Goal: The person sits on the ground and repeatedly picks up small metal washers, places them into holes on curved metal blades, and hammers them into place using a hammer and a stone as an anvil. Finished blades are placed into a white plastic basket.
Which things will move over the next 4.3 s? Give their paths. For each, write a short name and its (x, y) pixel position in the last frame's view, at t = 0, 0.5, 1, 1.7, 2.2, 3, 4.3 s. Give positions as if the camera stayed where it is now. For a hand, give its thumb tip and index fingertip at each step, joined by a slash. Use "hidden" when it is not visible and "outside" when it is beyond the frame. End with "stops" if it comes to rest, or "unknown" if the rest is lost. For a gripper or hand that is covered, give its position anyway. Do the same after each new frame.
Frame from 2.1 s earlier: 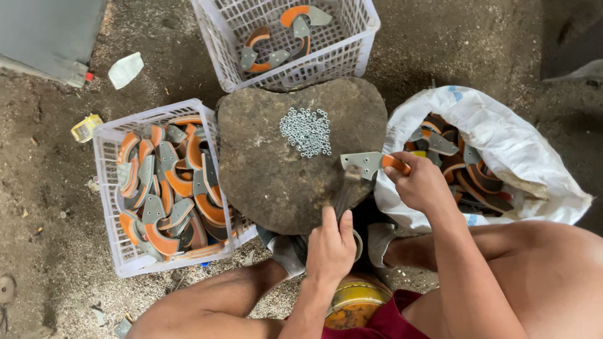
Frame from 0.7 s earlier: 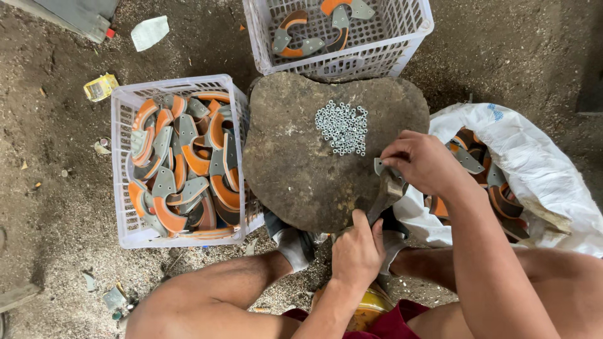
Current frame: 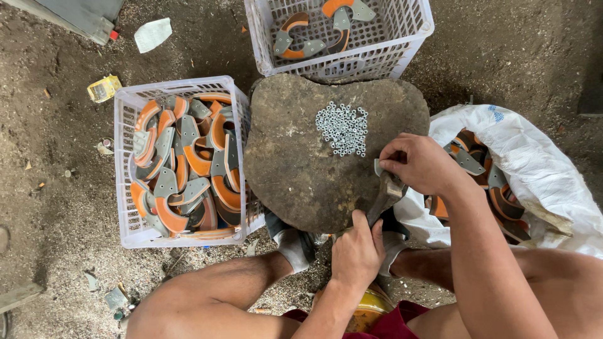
hammer: (383, 199) (380, 200) (401, 191) (377, 178) (387, 182) (423, 200) (349, 221)
curved orange and grey blade: (400, 171) (411, 171) (422, 175) (417, 174) (418, 173) (427, 176) (437, 182)
left hand: (380, 222)/(363, 223) (380, 222)/(360, 219) (390, 223)/(377, 184) (374, 202)/(362, 165) (382, 208)/(372, 173) (407, 228)/(393, 184) (356, 238)/(349, 241)
right hand: (381, 165)/(384, 160) (425, 165)/(430, 166) (423, 181)/(423, 188) (421, 180)/(423, 184) (422, 179)/(423, 186) (426, 181)/(423, 177) (442, 202)/(459, 195)

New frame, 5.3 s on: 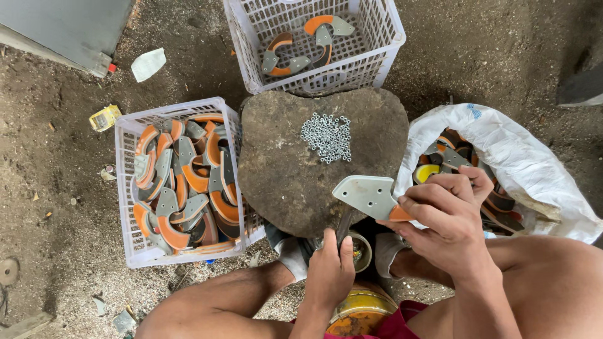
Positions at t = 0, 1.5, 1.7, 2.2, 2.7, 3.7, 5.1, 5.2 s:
hammer: (345, 222) (348, 219) (346, 216) (358, 202) stops
curved orange and grey blade: (384, 203) (290, 60) stops
curved yellow and grey blade: (431, 170) (446, 181) (470, 170) (401, 183) (401, 183) (396, 186) (398, 182) (399, 182)
left hand: (348, 238)/(339, 241) (348, 240)/(335, 234) (347, 237)/(334, 231) (355, 228)/(344, 199) (360, 225)/(348, 199) (359, 222)/(350, 210) stops
right hand: (394, 227)/(403, 207) (430, 185)/(441, 179) (468, 185)/(486, 168) (402, 187)/(404, 182) (399, 186)/(407, 178) (355, 153)/(358, 149) (405, 178)/(411, 163) (404, 181)/(405, 177)

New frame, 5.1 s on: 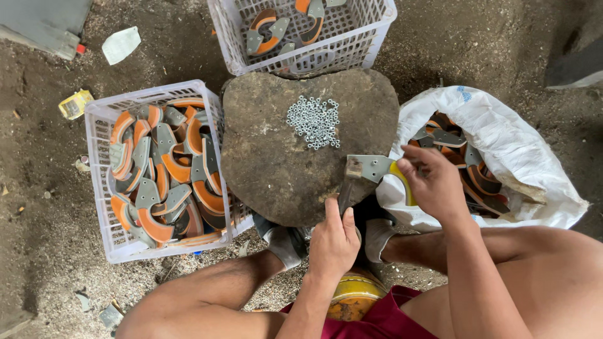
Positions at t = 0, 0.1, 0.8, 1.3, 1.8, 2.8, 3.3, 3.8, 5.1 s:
hammer: (348, 185) (348, 185) (348, 185) (349, 185) (371, 179) (371, 179) (351, 185) stops
curved yellow and grey blade: (390, 168) (390, 167) (388, 165) (388, 165) (392, 167) (394, 165) (389, 165) (380, 166) (382, 177)
left hand: (350, 209)/(341, 201) (352, 210)/(341, 201) (351, 209)/(339, 197) (350, 208)/(340, 199) (368, 206)/(354, 173) (370, 208)/(354, 198) (350, 208)/(334, 200) (351, 210)/(334, 206) (352, 205)/(335, 204)
right hand: (397, 163)/(403, 148) (396, 167)/(397, 162) (383, 161)/(392, 165) (385, 162)/(392, 165) (393, 168)/(393, 175) (393, 165)/(395, 171) (390, 155)/(400, 153) (341, 106)/(339, 97) (376, 187)/(371, 179)

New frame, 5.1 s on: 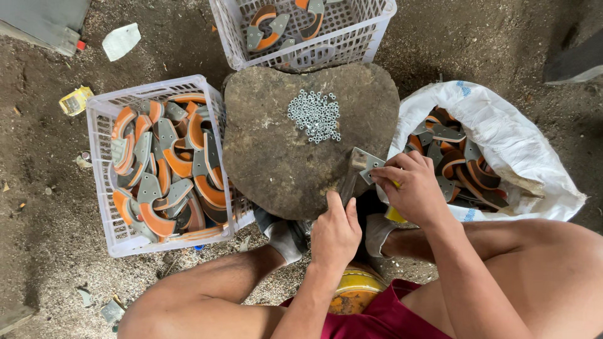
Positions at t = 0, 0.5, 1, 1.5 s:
right hand: (378, 182)/(373, 174) (373, 186)/(375, 170) (373, 183)/(372, 173) (387, 183)/(388, 175)

